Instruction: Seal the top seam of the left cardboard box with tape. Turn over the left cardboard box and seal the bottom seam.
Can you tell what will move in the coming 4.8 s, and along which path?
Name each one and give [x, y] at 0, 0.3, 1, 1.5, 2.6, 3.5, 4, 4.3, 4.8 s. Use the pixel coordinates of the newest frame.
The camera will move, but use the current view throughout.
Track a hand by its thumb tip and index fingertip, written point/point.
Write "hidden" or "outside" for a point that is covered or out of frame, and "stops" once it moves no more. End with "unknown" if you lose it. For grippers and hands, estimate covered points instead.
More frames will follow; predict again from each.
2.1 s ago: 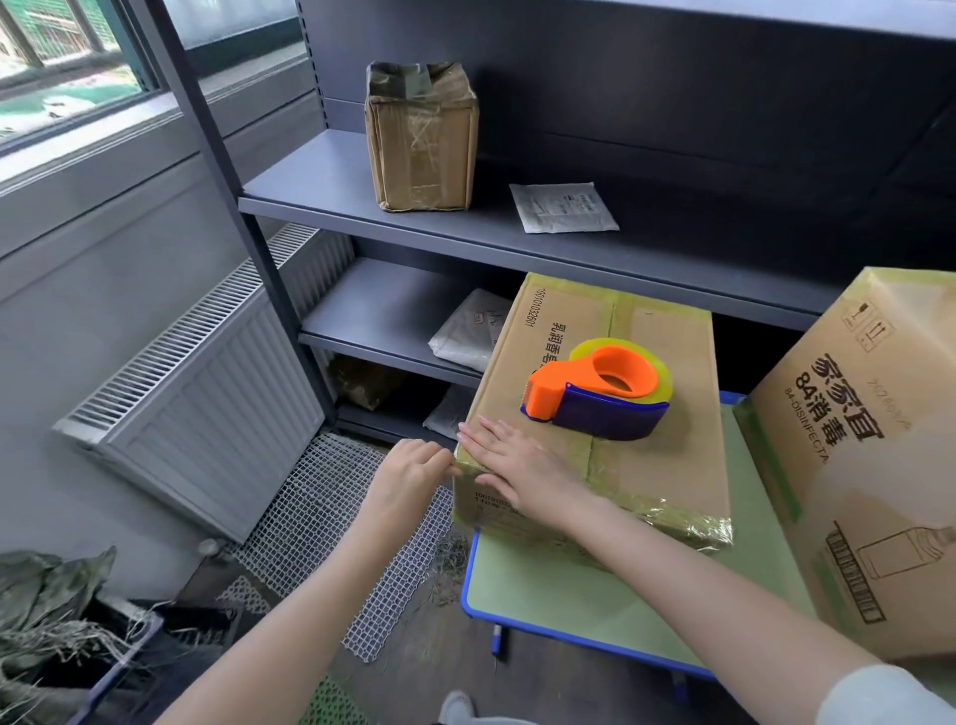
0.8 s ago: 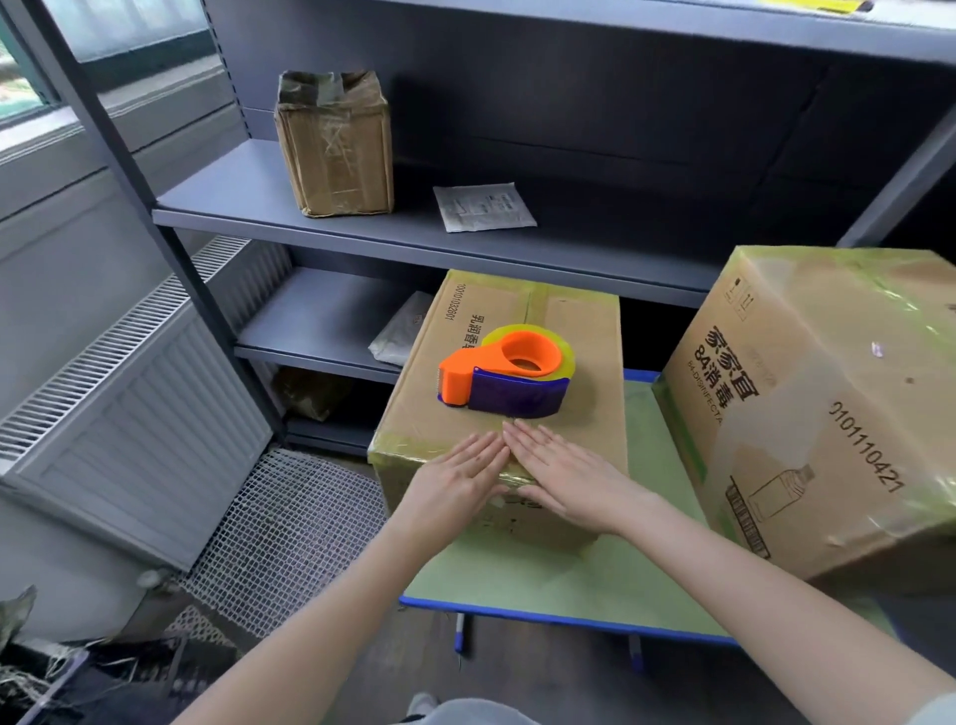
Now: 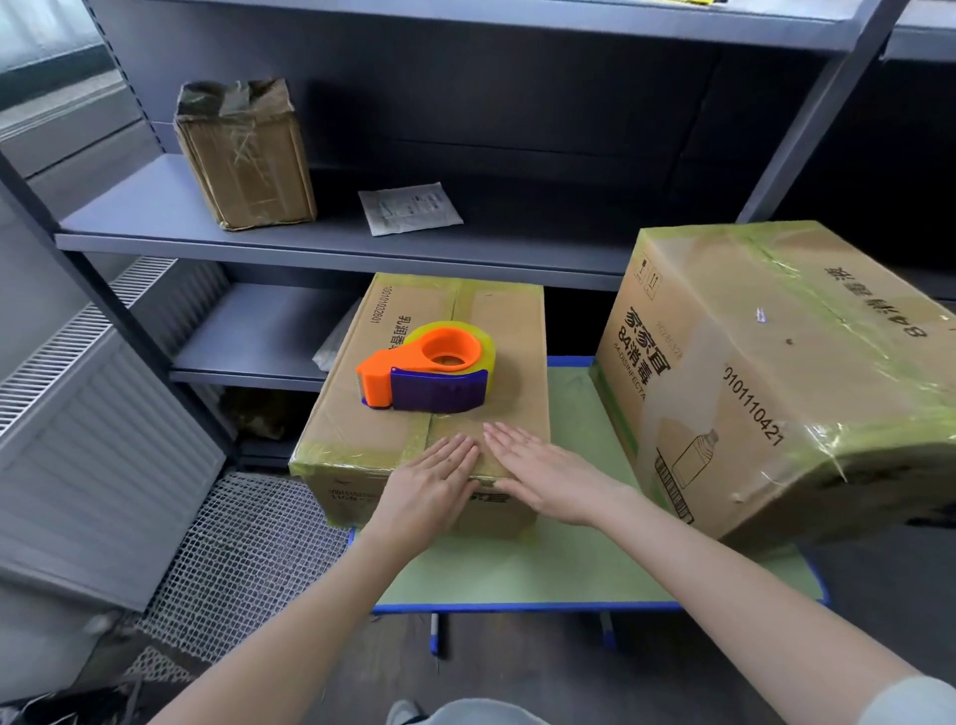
orange and blue tape dispenser: [429, 368] [429, 368] [429, 368] [429, 368] [429, 368] [429, 368] [440, 364] [517, 325] [758, 311]
left hand: [479, 469]/[475, 447] [537, 480]/[544, 456] [536, 481]/[545, 460] [536, 487]/[547, 461] [529, 484]/[550, 464] [404, 390]/[399, 371] [409, 406]/[407, 358] [487, 337]/[483, 305] [734, 316]/[745, 271]
right hand: [492, 474]/[483, 420] [583, 453]/[570, 445] [563, 480]/[566, 489] [553, 482]/[574, 481] [539, 483]/[558, 504] [445, 396]/[445, 351] [442, 391]/[445, 365] [515, 348]/[524, 324] [783, 330]/[797, 304]

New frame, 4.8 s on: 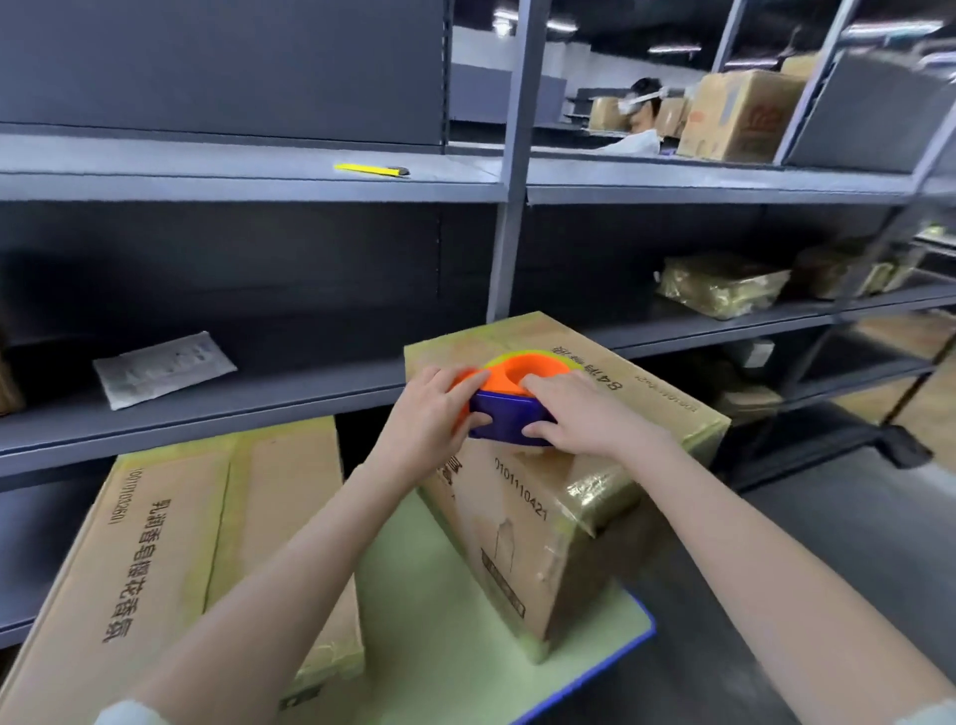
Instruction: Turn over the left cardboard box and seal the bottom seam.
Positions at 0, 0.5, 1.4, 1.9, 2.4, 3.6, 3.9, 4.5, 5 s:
orange and blue tape dispenser: [517, 396] [548, 411] stops
smaller cardboard box with red stripe: [194, 583] [194, 583] [194, 583] [197, 598] [236, 586] [294, 567] [219, 600] [286, 604] [287, 600]
left hand: [479, 419]/[477, 378] [524, 424]/[512, 393] [48, 724]/[66, 704] outside/[53, 671] [152, 672]/[128, 642] [221, 535]/[212, 507] [257, 536]/[240, 505] [301, 641]/[275, 579] [239, 609]/[211, 587]
right hand: [515, 422]/[519, 397] [549, 431]/[551, 403] [141, 681]/[145, 622] outside/[149, 634] [197, 706]/[216, 605] [382, 534]/[375, 495] [346, 534]/[369, 509] [387, 572]/[389, 535] [366, 563]/[388, 514]

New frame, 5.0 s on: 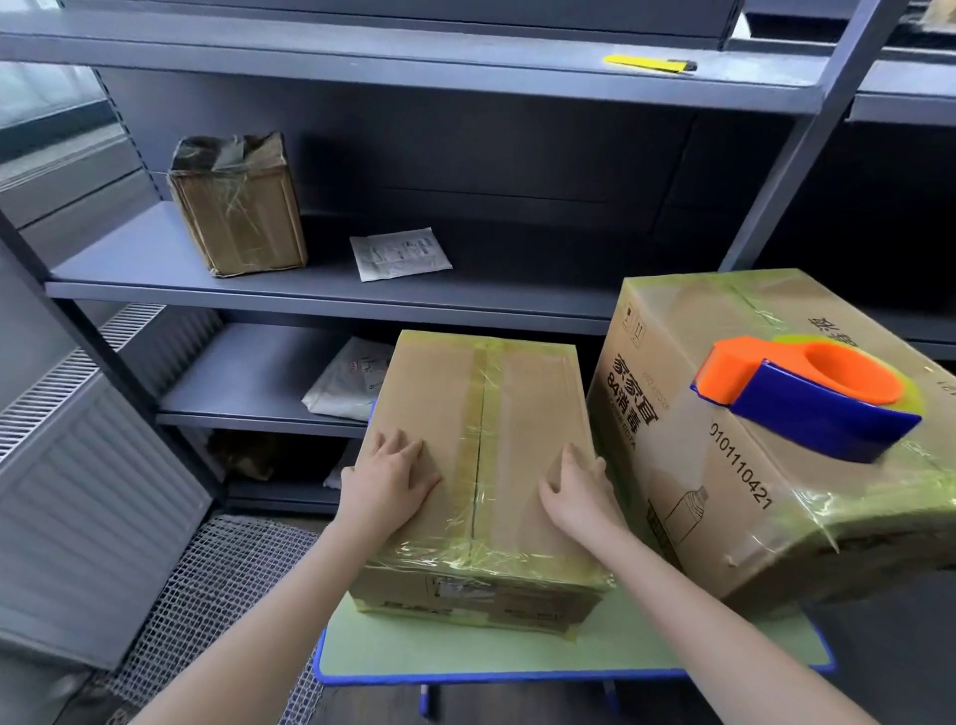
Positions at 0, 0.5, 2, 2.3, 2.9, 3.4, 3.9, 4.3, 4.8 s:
orange and blue tape dispenser: [810, 393] [810, 393] [810, 393] [810, 393] [810, 393] [759, 376] [750, 382] [593, 365] [479, 446]
smaller cardboard box with red stripe: [478, 478] [475, 488] [463, 486] [474, 502] stops
left hand: [439, 470]/[419, 444] [409, 504]/[411, 503] [384, 437]/[348, 411] [383, 484]/[336, 454] [439, 458]/[426, 465] [689, 351]/[699, 327] [697, 352]/[712, 347] [539, 342]/[545, 347] [385, 440]/[396, 445]
right hand: [544, 474]/[570, 438] [518, 426]/[538, 399] [442, 511]/[459, 445] [478, 493]/[462, 451] [520, 462]/[503, 417] [782, 365]/[807, 359] [778, 380]/[816, 384] [608, 342]/[648, 363] [427, 402]/[436, 404]

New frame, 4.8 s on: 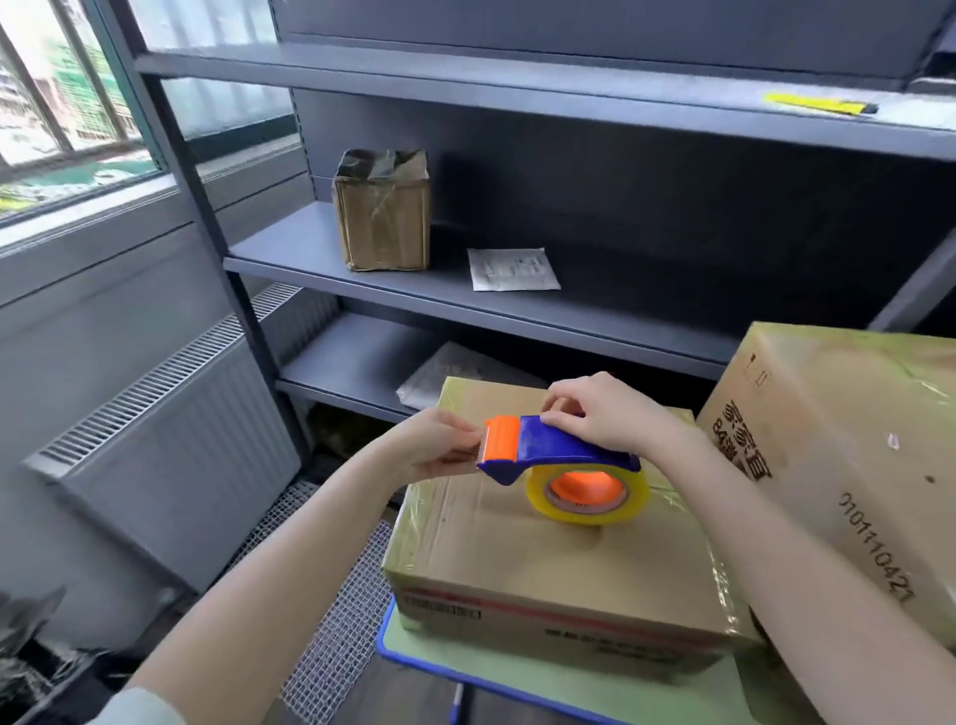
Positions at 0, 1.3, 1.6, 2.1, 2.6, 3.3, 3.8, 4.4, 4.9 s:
left hand: [484, 439]/[494, 446] [411, 423]/[411, 424] [410, 430]/[411, 433] [406, 430]/[408, 429] [423, 451]/[422, 451] [430, 453]/[424, 457] [460, 462]/[457, 441] [504, 485]/[471, 426] [473, 485]/[457, 428]
right hand: [533, 411]/[539, 415] [546, 448]/[503, 402] [509, 452]/[495, 401] [493, 448]/[485, 403] [489, 447]/[483, 405] [512, 454]/[487, 396] [510, 453]/[488, 404] [507, 452]/[484, 400] [513, 455]/[479, 412]

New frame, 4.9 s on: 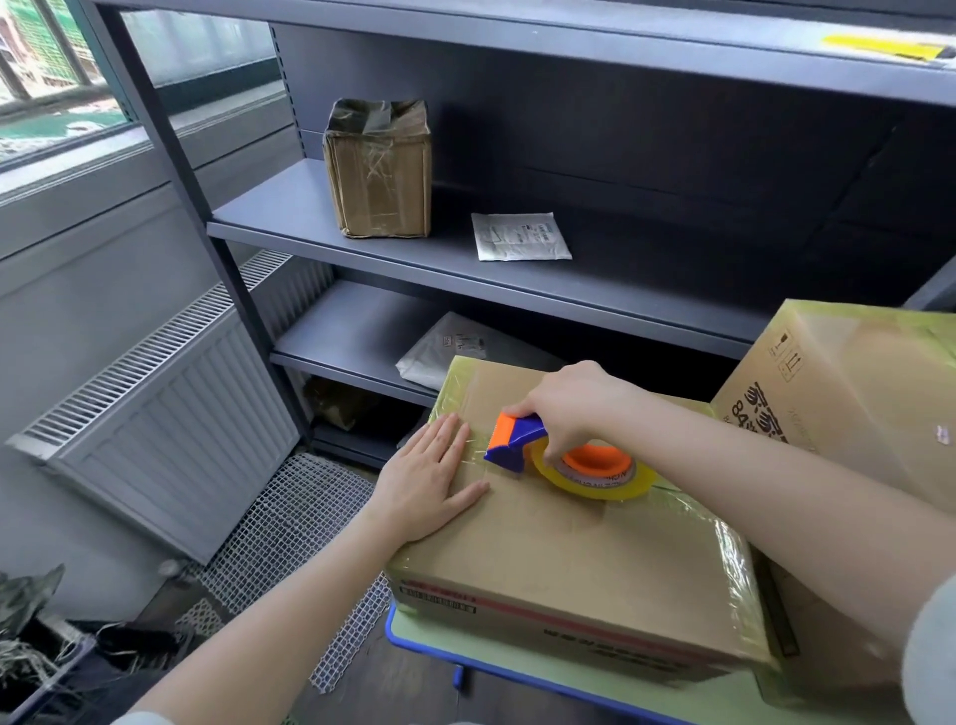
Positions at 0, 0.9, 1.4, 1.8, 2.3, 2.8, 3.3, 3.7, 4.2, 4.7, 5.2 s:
orange and blue tape dispenser: [574, 451] [683, 475] [677, 476] [676, 476] [747, 490] [750, 495] [740, 492] [738, 491] [713, 489] [660, 464] [634, 453]
smaller cardboard box with red stripe: [574, 520] [574, 520] [574, 520] [574, 520] [574, 520] [574, 520] [574, 520] [574, 520] [565, 522] [527, 507] [499, 497]
left hand: [487, 480]/[466, 413] [534, 494]/[484, 413] [588, 509]/[537, 428] [563, 502]/[533, 428] [568, 507]/[533, 428] [622, 513]/[602, 457] [506, 466]/[499, 435] [641, 554]/[598, 457] [623, 640]/[600, 477] [568, 608]/[553, 458] [523, 591]/[527, 452]
right hand: [528, 446]/[491, 398] [623, 469]/[587, 413] [614, 461]/[577, 413] [614, 459]/[576, 407] [691, 481]/[639, 416] [696, 471]/[644, 430] [686, 470]/[632, 430] [686, 471]/[634, 430] [666, 469]/[615, 439] [623, 447]/[584, 430] [592, 439]/[550, 413]

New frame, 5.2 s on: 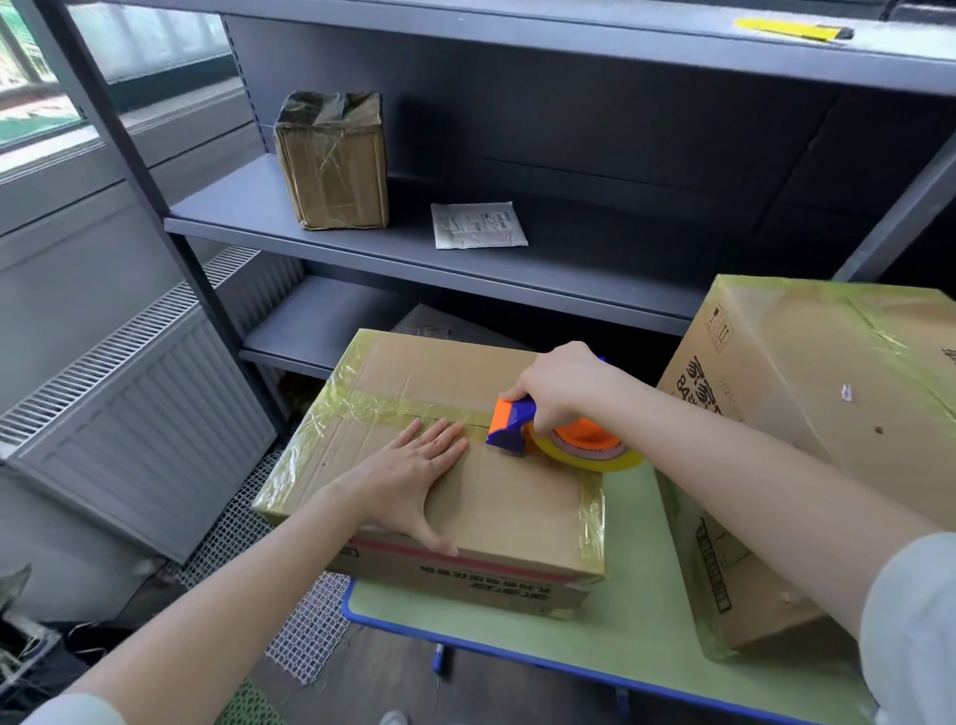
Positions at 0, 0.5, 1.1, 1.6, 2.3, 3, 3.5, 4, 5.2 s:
orange and blue tape dispenser: [568, 423] [568, 424] [650, 434] [649, 441] [635, 452] [664, 464] [662, 467] [654, 447] [439, 384]
smaller cardboard box with red stripe: [442, 471] [442, 471] [452, 467] [465, 449] [465, 449] [465, 449] [465, 449] [465, 449] [379, 463]
left hand: [460, 556]/[470, 427] [513, 486]/[488, 398] [518, 493]/[487, 402] [588, 488]/[553, 407] [543, 488]/[517, 406] [587, 479]/[573, 424] [591, 478]/[582, 436] [601, 494]/[577, 440] [313, 401]/[325, 382]
right hand: [527, 410]/[490, 389] [523, 413]/[487, 381] [618, 426]/[558, 384] [610, 441]/[564, 384] [596, 449]/[554, 392] [595, 453]/[576, 420] [589, 447]/[597, 429] [600, 404]/[605, 385] [432, 426]/[405, 371]

